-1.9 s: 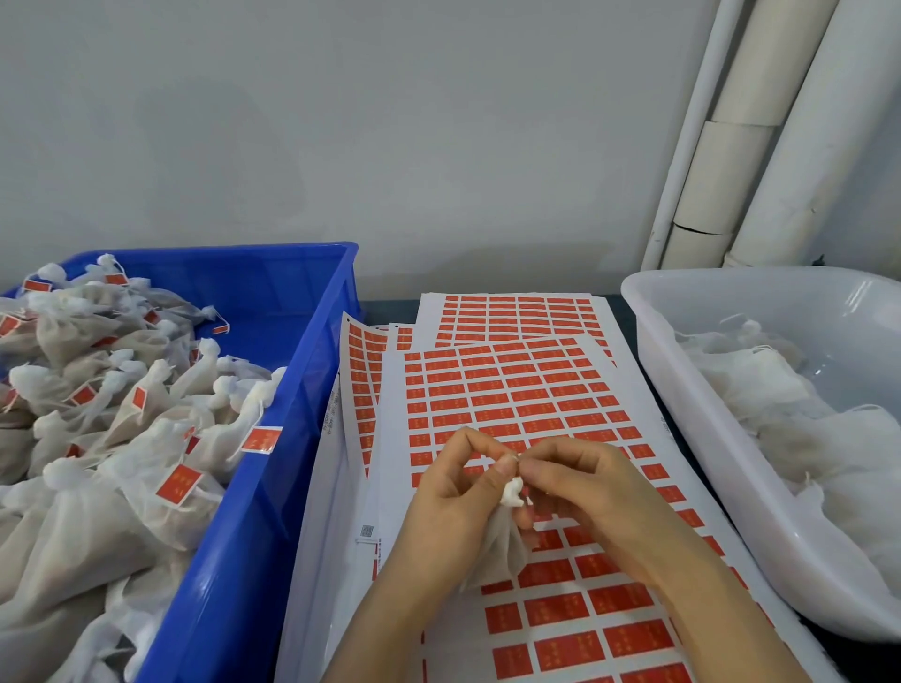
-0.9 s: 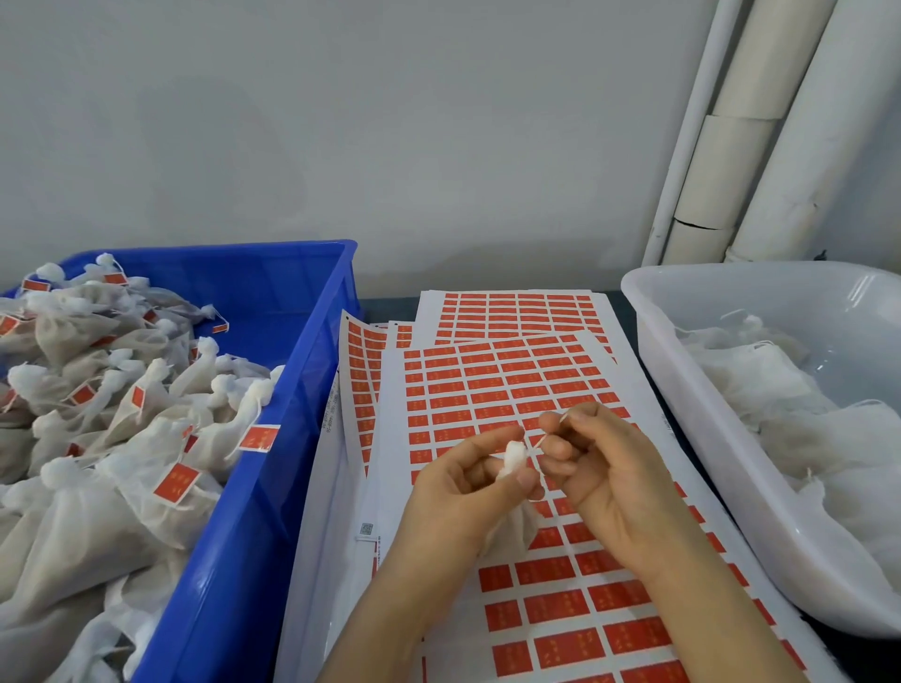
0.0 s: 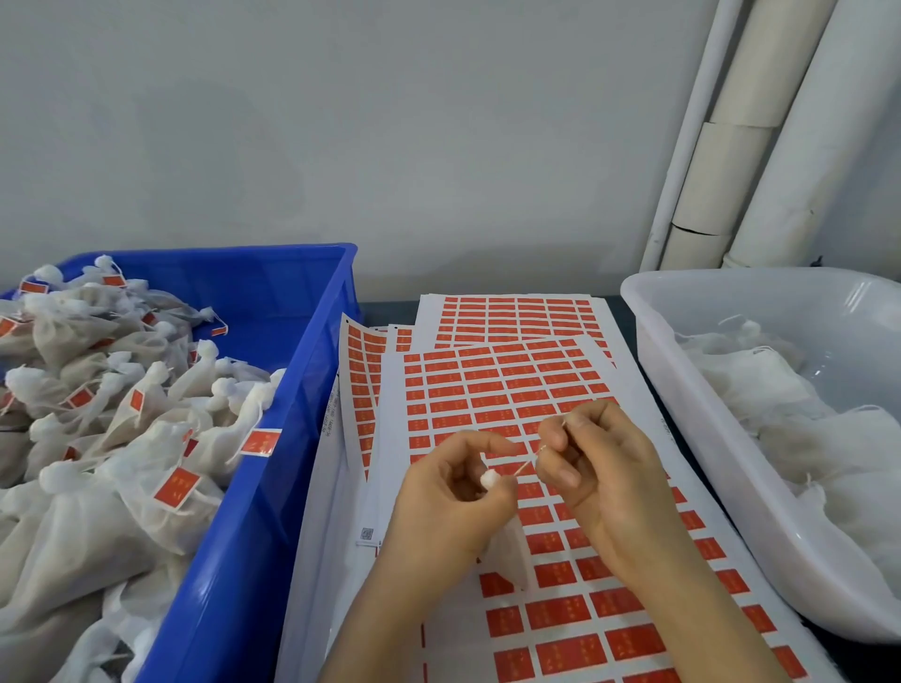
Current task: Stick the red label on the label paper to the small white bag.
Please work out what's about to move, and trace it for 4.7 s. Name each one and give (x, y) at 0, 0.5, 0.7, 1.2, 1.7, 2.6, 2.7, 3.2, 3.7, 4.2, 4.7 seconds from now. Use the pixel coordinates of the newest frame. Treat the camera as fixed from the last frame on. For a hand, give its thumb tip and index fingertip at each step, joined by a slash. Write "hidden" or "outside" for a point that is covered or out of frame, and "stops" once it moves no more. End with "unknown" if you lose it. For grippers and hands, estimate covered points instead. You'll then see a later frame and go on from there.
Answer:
small white drawstring bag: (507, 542) (519, 553) (524, 558) (521, 611) (446, 564) (442, 546) (444, 542) (442, 524) (468, 557) stops
red sticker label: hidden hidden hidden hidden (468, 488) (468, 488) (468, 488) (468, 488) (468, 488) (463, 421) (511, 408)
sheet of red labels: (542, 500) (542, 500) (542, 500) (542, 500) (542, 500) (552, 479) (556, 475) (560, 460) (547, 418) (552, 436) (540, 463)
left hand: (521, 469)/(523, 445) (518, 472)/(530, 497) (520, 485)/(539, 512) (527, 461)/(554, 471) (430, 463)/(432, 467) (379, 425)/(382, 430) (400, 438)/(403, 438) (424, 449)/(434, 446) (430, 437)/(441, 425) (443, 440)/(448, 436) (434, 433)/(442, 427)
right hand: (562, 412)/(553, 426) (569, 416)/(553, 432) (560, 415)/(546, 436) (533, 440)/(524, 448) (461, 487)/(494, 415) (459, 503)/(501, 407) (467, 498)/(509, 403) (465, 464)/(476, 410) (445, 438)/(459, 399) (469, 429)/(458, 423) (531, 389)/(529, 405)

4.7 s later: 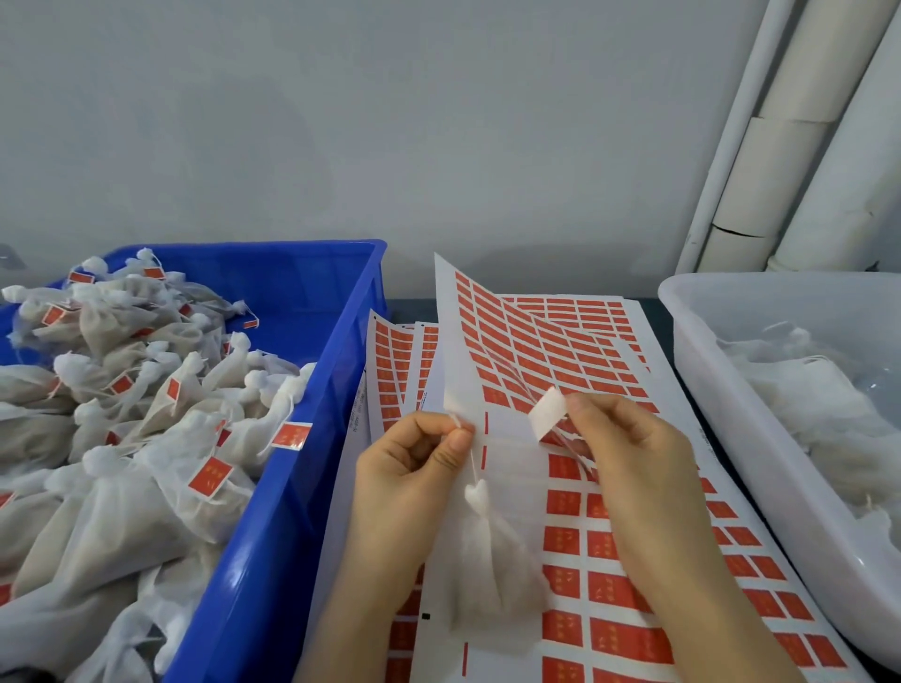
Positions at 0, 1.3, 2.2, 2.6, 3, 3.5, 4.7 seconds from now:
small white drawstring bag: (494, 568) (499, 561) (506, 573) (507, 574) (506, 570) (510, 574) (521, 569)
red sticker label: (548, 413) (523, 448) (526, 459) (525, 453) (529, 463) (537, 469) (544, 459)
left hand: (465, 435)/(472, 429) (510, 448)/(530, 438) (515, 451)/(544, 444) (541, 462)/(550, 433) (526, 453)/(534, 448) (544, 464)/(541, 433) (529, 461)/(560, 472)
right hand: (567, 393)/(563, 409) (526, 455)/(536, 403) (515, 458)/(539, 415) (524, 450)/(552, 407) (550, 439)/(542, 412) (538, 444)/(539, 442) (557, 434)/(546, 436)

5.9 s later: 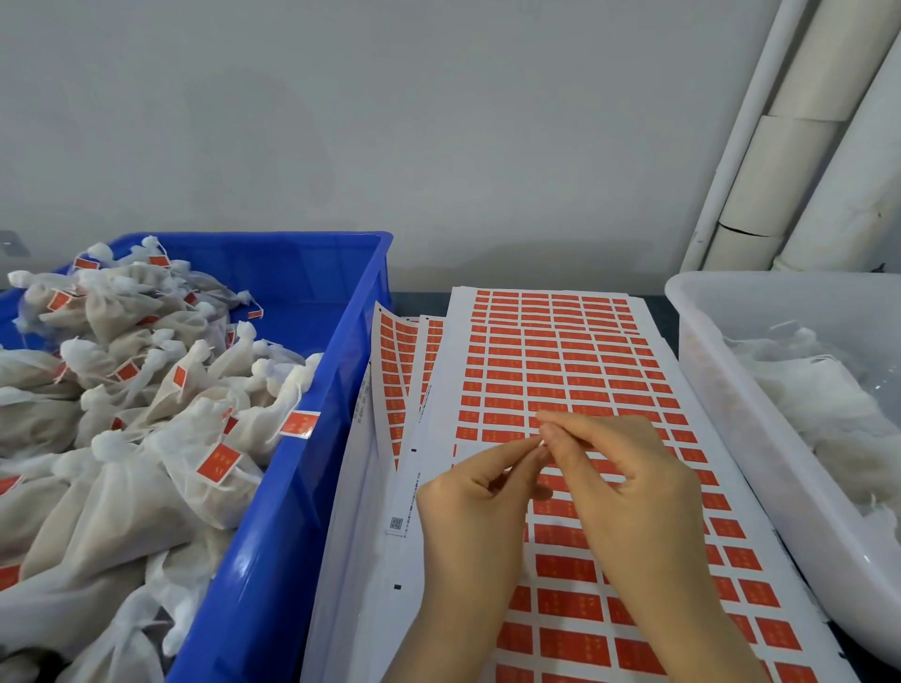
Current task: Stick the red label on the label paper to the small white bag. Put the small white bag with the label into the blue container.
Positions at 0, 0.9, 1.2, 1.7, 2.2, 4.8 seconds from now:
small white drawstring bag: hidden (506, 540) (511, 537) (508, 529) (516, 538) (224, 398)
red sticker label: (543, 444) (529, 437) (530, 438) (540, 438) (549, 448) (273, 383)
small white drawstring bag: (805, 394) (805, 394) (805, 394) (805, 394) (805, 394) (828, 426)
left hand: (547, 455)/(553, 430) (517, 432)/(526, 421) (519, 434)/(521, 423) (479, 414)/(525, 427) (533, 430)/(540, 435) (449, 417)/(492, 441)
right hand: (539, 437)/(530, 410) (548, 437)/(536, 430) (538, 431)/(536, 434) (550, 424)/(542, 431) (570, 422)/(547, 419) (823, 439)/(805, 412)

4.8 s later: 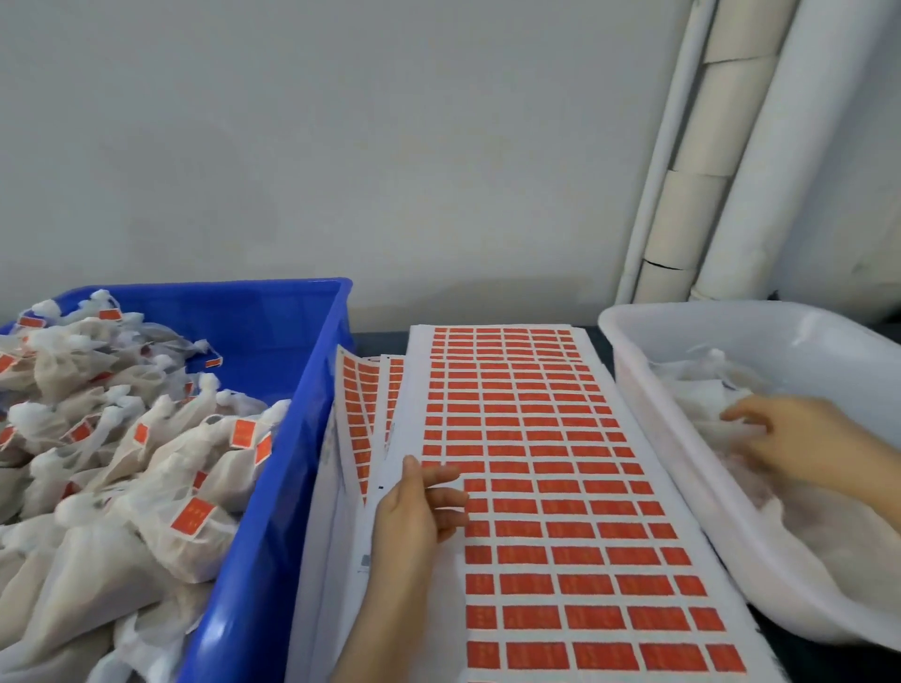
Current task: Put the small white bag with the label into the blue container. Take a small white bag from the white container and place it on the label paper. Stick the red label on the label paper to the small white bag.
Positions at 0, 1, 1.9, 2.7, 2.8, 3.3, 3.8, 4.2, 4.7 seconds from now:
small white drawstring bag: (735, 434) (593, 426) (494, 520) (481, 518) (483, 515) (502, 515) (495, 521) (480, 506) (496, 502)
left hand: (414, 452)/(454, 472) (479, 443)/(490, 434) (536, 484)/(504, 457) (506, 490)/(495, 510) (503, 489)/(494, 507) (523, 504)/(514, 539) (507, 492)/(502, 481) (495, 485)/(483, 462) (493, 491)/(498, 479)
right hand: (731, 446)/(716, 423) (569, 345)/(579, 369) (513, 452)/(512, 463) (533, 446)/(538, 455) (547, 441)/(551, 445) (569, 440)/(576, 432) (563, 435)/(563, 425) (573, 439)/(571, 428) (469, 495)/(471, 473)

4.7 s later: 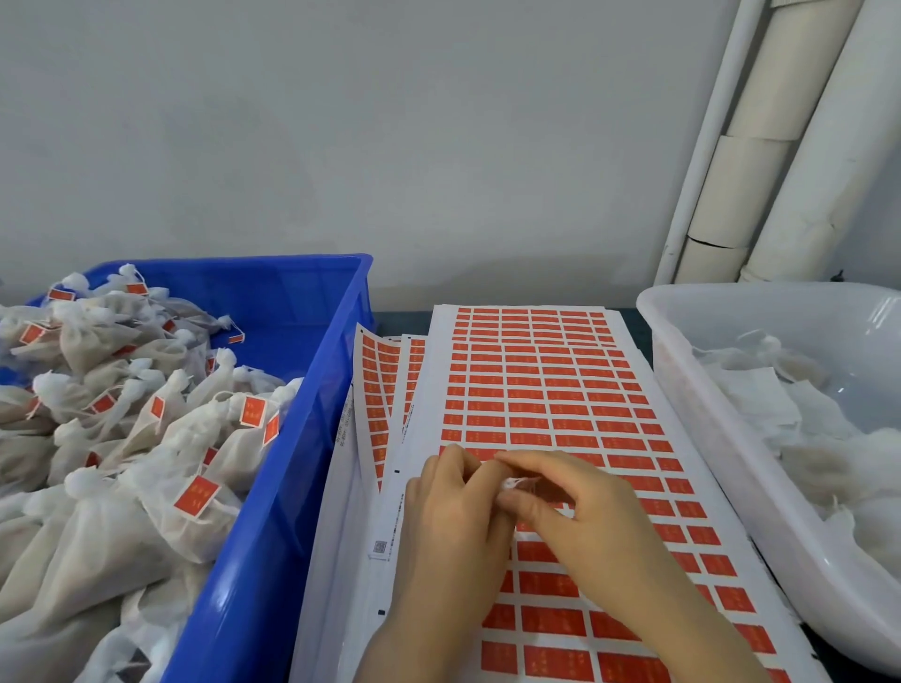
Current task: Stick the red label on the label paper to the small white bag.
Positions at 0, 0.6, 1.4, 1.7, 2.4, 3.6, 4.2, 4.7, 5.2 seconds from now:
small white drawstring bag: (517, 496) (503, 495) (503, 522) (511, 554) (503, 517) (470, 504) (489, 516) (512, 542) (534, 541)
left hand: (514, 482)/(520, 469) (517, 467)/(511, 441) (533, 509)/(533, 502) (518, 503)/(506, 488) (504, 478)/(504, 442) (472, 455)/(479, 460) (483, 453)/(483, 453) (519, 472)/(538, 472) (530, 481)/(537, 491)
right hand: (487, 486)/(489, 463) (522, 470)/(523, 475) (519, 541)/(515, 551) (509, 542)/(505, 554) (496, 519)/(500, 526) (472, 511)/(476, 505) (491, 495)/(483, 461) (524, 473)/(519, 465) (531, 479)/(520, 473)

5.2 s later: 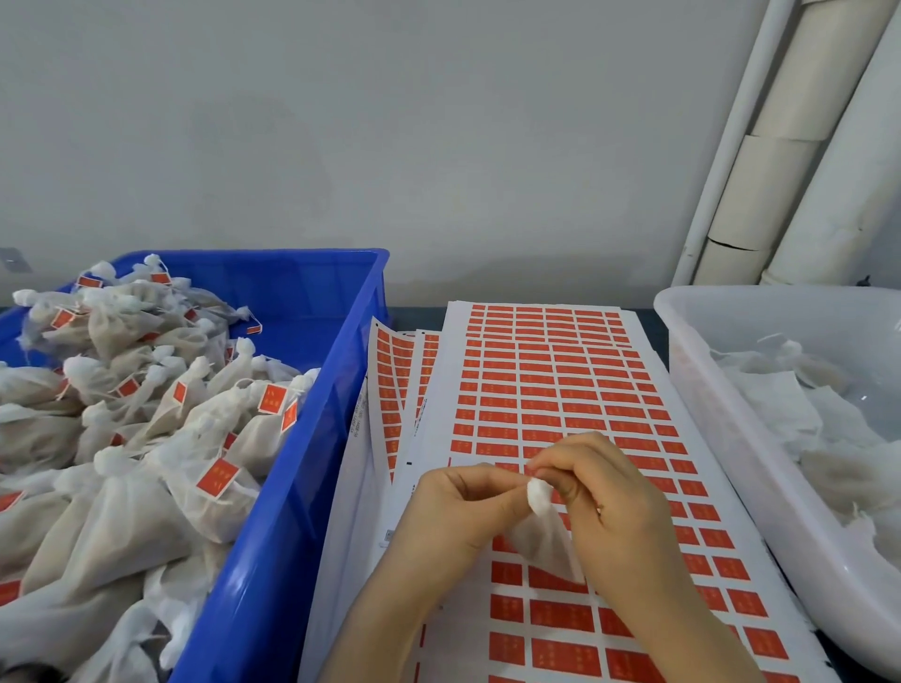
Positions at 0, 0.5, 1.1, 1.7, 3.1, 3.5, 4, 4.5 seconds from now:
small white drawstring bag: (545, 535) (528, 519) (514, 516) (531, 536) (521, 531) (506, 579) (485, 596) (488, 590)
left hand: (543, 476)/(550, 486) (526, 452)/(542, 470) (512, 446)/(528, 442) (548, 463)/(560, 457) (516, 451)/(528, 464) (505, 494)/(547, 491) (531, 475)/(543, 501) (540, 465)/(559, 490)
right hand: (543, 475)/(532, 468) (538, 457)/(525, 448) (512, 471)/(516, 464) (551, 454)/(543, 468) (594, 424)/(590, 431) (577, 442)/(574, 448) (596, 434)/(579, 424) (575, 450)/(555, 452)

